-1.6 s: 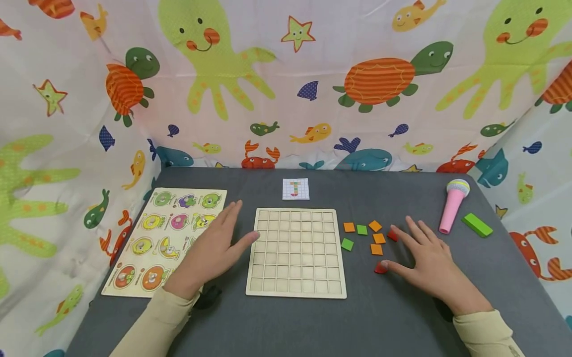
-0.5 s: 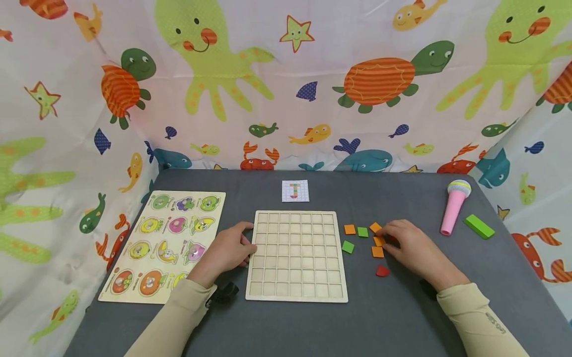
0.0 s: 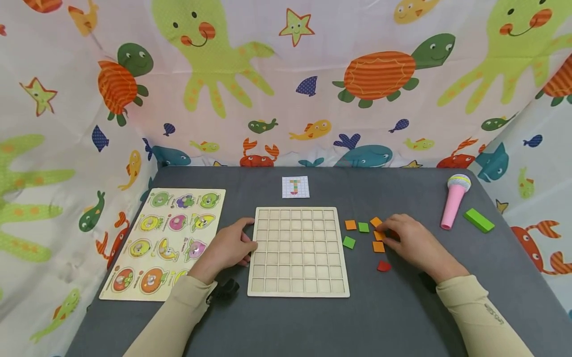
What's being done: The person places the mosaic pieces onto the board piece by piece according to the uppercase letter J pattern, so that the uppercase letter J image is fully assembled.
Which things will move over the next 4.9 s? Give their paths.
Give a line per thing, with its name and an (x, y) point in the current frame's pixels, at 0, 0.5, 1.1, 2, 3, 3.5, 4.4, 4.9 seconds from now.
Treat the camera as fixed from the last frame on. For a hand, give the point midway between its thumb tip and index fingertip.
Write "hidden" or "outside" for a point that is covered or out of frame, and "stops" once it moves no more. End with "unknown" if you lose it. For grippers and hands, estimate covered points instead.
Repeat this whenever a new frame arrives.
orange square tile: (379, 236) (353, 228) (293, 220) (284, 224) stops
right hand: (381, 236) (354, 227) (296, 220) (288, 223) (320, 218) (375, 220) stops

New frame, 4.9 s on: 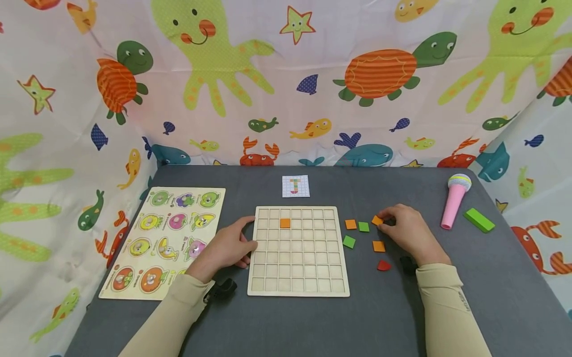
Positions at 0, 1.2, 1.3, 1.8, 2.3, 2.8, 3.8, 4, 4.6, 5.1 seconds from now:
orange square tile: (377, 220) (313, 218) (309, 220) stops
right hand: (378, 222) (317, 218) (313, 219) (309, 222) (310, 222) (310, 222) (358, 220) (365, 223) stops

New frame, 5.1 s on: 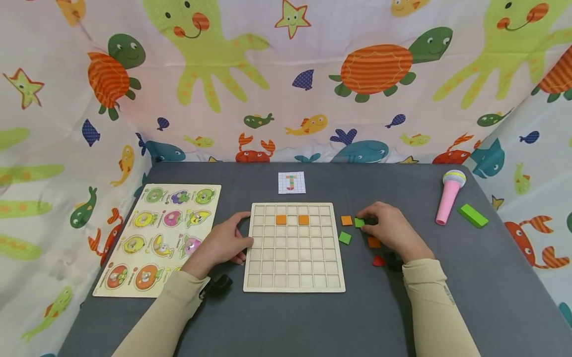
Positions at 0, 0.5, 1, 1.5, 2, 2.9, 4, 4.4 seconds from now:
green square tile: (358, 222) (360, 221) (356, 219) (313, 214) (292, 218) stops
right hand: (360, 222) (360, 222) (357, 220) (316, 215) (294, 218) (294, 218) (294, 218) (311, 214)

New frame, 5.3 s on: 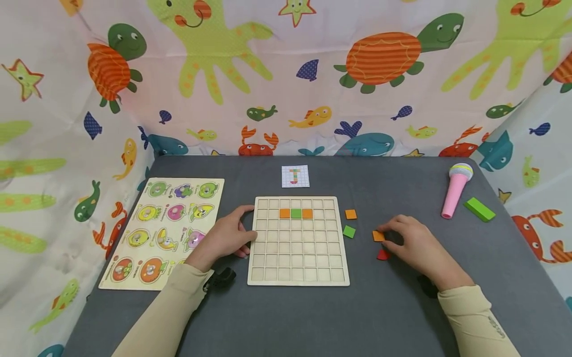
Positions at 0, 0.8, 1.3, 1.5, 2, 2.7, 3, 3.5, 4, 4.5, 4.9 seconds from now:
orange square tile: (378, 236) (359, 228) (315, 221) (303, 222) (296, 224) stops
right hand: (380, 237) (362, 228) (319, 221) (307, 221) (300, 225) (300, 225) (299, 224) (299, 224) (305, 221) (346, 229) (356, 233)

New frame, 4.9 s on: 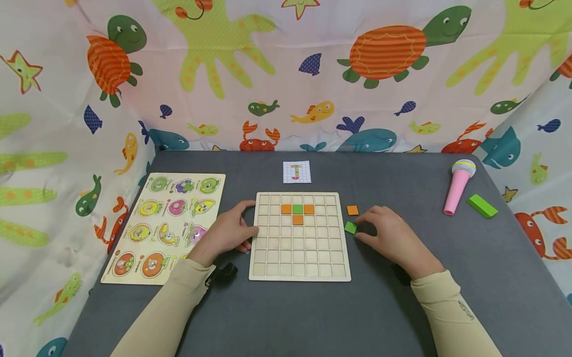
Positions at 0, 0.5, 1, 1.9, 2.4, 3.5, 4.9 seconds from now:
green square tile: (350, 227) (350, 228) (343, 224) (298, 229) stops
right hand: (357, 229) (354, 229) (347, 225) (304, 230) (304, 232) (305, 229) (354, 211)

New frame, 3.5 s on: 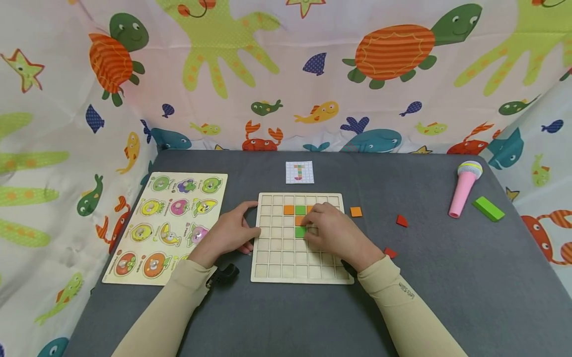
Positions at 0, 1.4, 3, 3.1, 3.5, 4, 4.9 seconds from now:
orange square tile: (356, 211) (356, 212) (301, 244) stops
right hand: (308, 231) (358, 212) (306, 245) (306, 245) (306, 245) (305, 245) (313, 238)

